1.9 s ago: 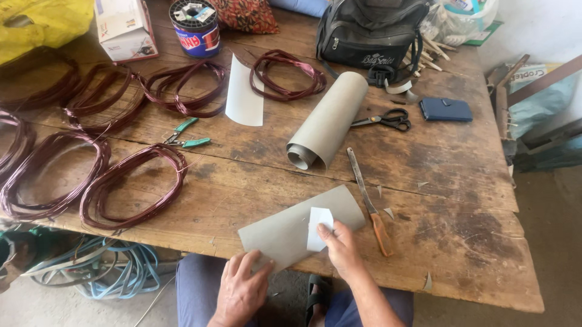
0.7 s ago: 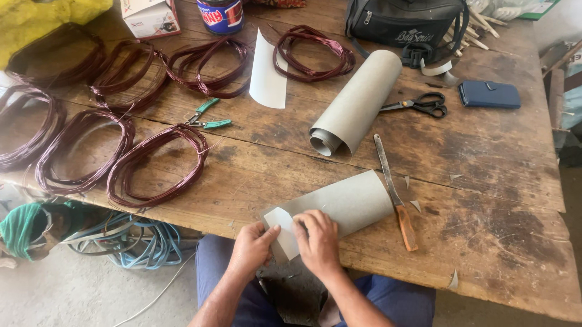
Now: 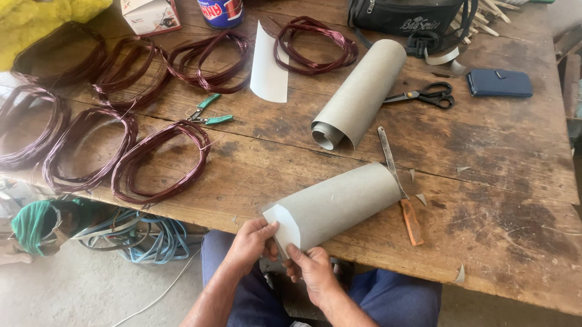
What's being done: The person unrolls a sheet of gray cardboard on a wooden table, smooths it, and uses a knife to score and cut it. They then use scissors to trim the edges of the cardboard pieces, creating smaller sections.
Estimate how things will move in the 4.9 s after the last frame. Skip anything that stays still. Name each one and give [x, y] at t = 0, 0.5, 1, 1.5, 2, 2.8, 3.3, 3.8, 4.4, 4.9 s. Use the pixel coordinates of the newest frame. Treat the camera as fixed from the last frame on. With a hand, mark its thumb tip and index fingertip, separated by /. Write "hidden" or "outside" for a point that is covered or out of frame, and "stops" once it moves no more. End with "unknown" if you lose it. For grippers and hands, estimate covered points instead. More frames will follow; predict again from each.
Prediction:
curled gray cardboard sheet: [335, 204] [335, 204] [329, 200] [328, 196] [326, 190] [324, 186] [326, 185] [328, 187] stops
small white paper template: [285, 229] [284, 228] [281, 223] [278, 217] [277, 212] [277, 207] [279, 206] stops
black-handled scissors: [422, 95] [422, 95] [422, 95] [422, 95] [417, 109] [497, 247] [315, 279] [304, 264] stops
left hand: [276, 221]/[281, 234] [274, 220]/[281, 233] [263, 208]/[268, 217] [266, 202]/[267, 210] [264, 198]/[264, 206] [262, 188]/[263, 202] [264, 190]/[265, 201] [267, 190]/[266, 202] stops
right hand: [291, 246]/[287, 258] [284, 248]/[285, 256] [279, 247]/[278, 254] [440, 117]/[437, 106] [447, 129]/[441, 118] [488, 272]/[488, 275] [326, 312]/[325, 307] [311, 304]/[309, 302] [306, 301]/[314, 296] [306, 302]/[314, 301]

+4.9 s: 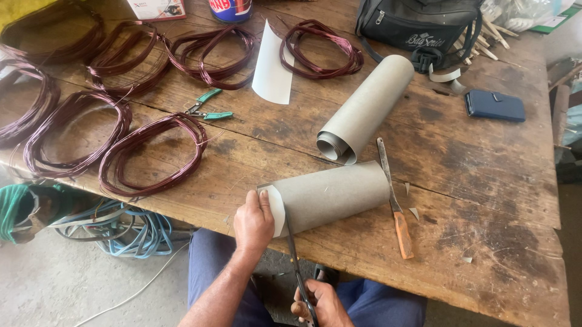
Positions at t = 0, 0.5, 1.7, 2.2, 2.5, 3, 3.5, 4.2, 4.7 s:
small white paper template: [276, 211] [276, 211] [266, 210] [266, 215] [267, 219] [267, 219] [268, 221] [260, 204] [257, 205]
black-handled scissors: [296, 267] [293, 258] [280, 246] [281, 247] [281, 247] [280, 247] [295, 244] [273, 260] [272, 262]
left hand: [265, 192]/[262, 203] [265, 193]/[262, 205] [255, 190]/[256, 200] [256, 193]/[254, 205] [259, 196]/[256, 206] [259, 197]/[258, 208] [260, 199]/[257, 211] [241, 190]/[248, 200] [239, 191]/[247, 200]
right hand: [293, 306]/[300, 305] [290, 292]/[293, 293] [273, 274]/[280, 278] [291, 278]/[285, 282] [285, 280]/[287, 283] [285, 280]/[287, 287] [298, 280]/[301, 283] [262, 301]/[271, 295] [264, 303]/[271, 301]

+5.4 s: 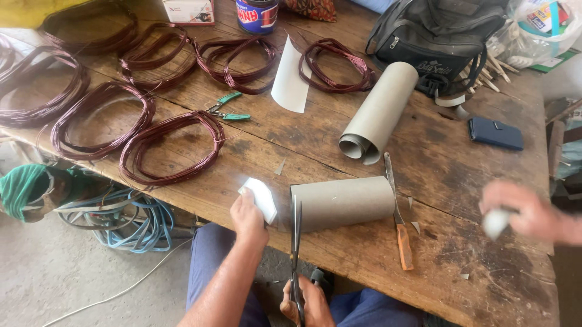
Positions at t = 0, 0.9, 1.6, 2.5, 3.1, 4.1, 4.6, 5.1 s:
small white paper template: [260, 198] [305, 228] [281, 208] [281, 208] [274, 202] [211, 108] [183, 124] [304, 204]
black-handled scissors: [296, 262] [352, 209] [314, 258] [314, 257] [318, 256] [329, 266] [356, 252] [359, 238]
small arched gray cardboard piece: [271, 195] [294, 208] [283, 189] [283, 189] [276, 183] [218, 106] [201, 132] [185, 147]
left hand: [244, 188]/[259, 191] [321, 238]/[318, 229] [292, 200]/[298, 199] [294, 199]/[300, 197] [286, 198]/[285, 196] [205, 121]/[199, 122] [189, 135]/[185, 143] [305, 208]/[296, 214]
right hand: [279, 302]/[289, 295] [325, 251]/[332, 243] [303, 305]/[304, 302] [292, 307]/[306, 301] [301, 301]/[308, 302] [316, 310]/[321, 307] [336, 291]/[345, 289] [332, 270]/[338, 272]

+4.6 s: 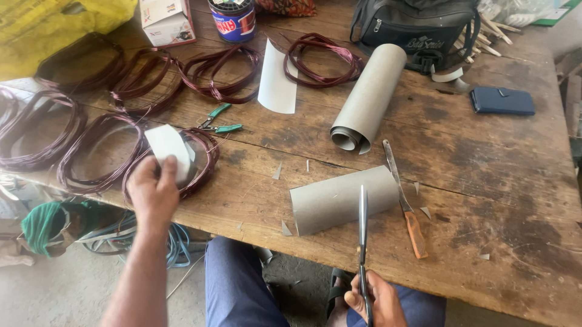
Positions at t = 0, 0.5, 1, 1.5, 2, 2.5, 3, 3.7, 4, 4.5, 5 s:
curled gray cardboard sheet: [345, 200] [345, 202] [351, 209] [354, 221] [342, 217] [342, 216] [340, 212] [337, 210] [338, 208] [346, 204] [341, 202]
small white paper template: [168, 150] [301, 210] [311, 237] [312, 248] [315, 247] [314, 248] [313, 249] [311, 249] [311, 248] [312, 241] [310, 242]
black-handled scissors: [362, 252] [361, 238] [385, 223] [388, 239] [366, 236] [366, 235] [368, 236] [367, 235] [365, 234] [370, 228] [368, 228]
small arched gray cardboard piece: [186, 154] [172, 172] stops
left hand: [175, 160]/[174, 168] [302, 214]/[294, 221] [314, 237]/[299, 228] [315, 251]/[317, 254] [310, 242]/[313, 244] [302, 241]/[317, 252] [301, 243]/[315, 252] [302, 245]/[315, 254] [299, 239]/[305, 238] [300, 229]/[309, 231] [296, 231]/[306, 238]
right hand: [345, 295]/[356, 291] [335, 275]/[345, 275] [339, 240]/[348, 240] [343, 262]/[348, 251] [328, 263]/[331, 255] [329, 258]/[334, 256] [332, 257]/[336, 259] [332, 256]/[338, 263] [330, 255]/[335, 261] [328, 256]/[334, 248] [329, 251]/[341, 258]

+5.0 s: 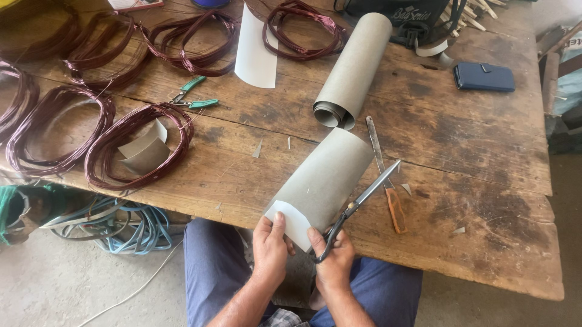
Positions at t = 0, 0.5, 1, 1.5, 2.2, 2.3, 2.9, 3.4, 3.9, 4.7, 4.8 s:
curled gray cardboard sheet: [324, 183] [334, 169] [278, 173] [280, 185] [283, 179] [283, 179] [297, 186] [309, 205] [308, 209] [316, 204] [326, 214]
small white paper template: [292, 223] [291, 201] [258, 191] [263, 200] [268, 202] [268, 203] [273, 207] [275, 209] stops
black-handled scissors: [351, 208] [357, 203] [294, 270] [289, 258] [290, 253] [291, 252] [290, 249] [291, 252] [292, 254] [295, 238] [296, 239]
left hand: [278, 213]/[288, 219] [274, 195]/[286, 193] [242, 176]/[251, 174] [250, 185]/[257, 186] [252, 186]/[263, 194] [253, 188]/[265, 190] [259, 191]/[271, 190] [264, 192]/[274, 193] [263, 191]/[274, 191] [269, 191]/[279, 191] [270, 192]/[280, 191]
right hand: [311, 232]/[324, 239] [308, 228]/[314, 227] [288, 300]/[290, 296] [288, 309]/[292, 293] [282, 306]/[292, 301] [284, 308]/[294, 303] [300, 304]/[288, 297] [297, 307]/[297, 306] [299, 311]/[299, 310] [309, 285]/[298, 285] [309, 285]/[301, 286]

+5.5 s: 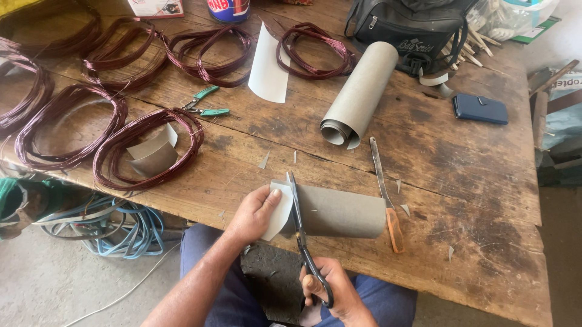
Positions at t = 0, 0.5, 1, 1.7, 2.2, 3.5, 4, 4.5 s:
small white paper template: [279, 211] [267, 213] [157, 163] [152, 150] [148, 124] [264, 277] [269, 264] [265, 265]
black-handled scissors: [301, 239] [319, 229] [333, 234] [333, 230] [329, 239] [322, 205] [287, 254] [286, 257]
small arched gray cardboard piece: [280, 183] [271, 187] [169, 166] [171, 138] [178, 120] [255, 224] [243, 218] [241, 219]
left hand: [278, 192]/[286, 197] [266, 195]/[273, 200] [155, 149]/[147, 123] [154, 143]/[176, 114] [149, 108]/[139, 78] [280, 230]/[286, 234] [270, 216]/[275, 216] [270, 218]/[273, 218]
right hand: [308, 281]/[305, 285] [320, 270]/[318, 269] [326, 274]/[326, 272] [330, 264]/[327, 270] [321, 284]/[319, 279] [297, 256]/[305, 253] [288, 308]/[293, 308] [290, 312]/[297, 311]

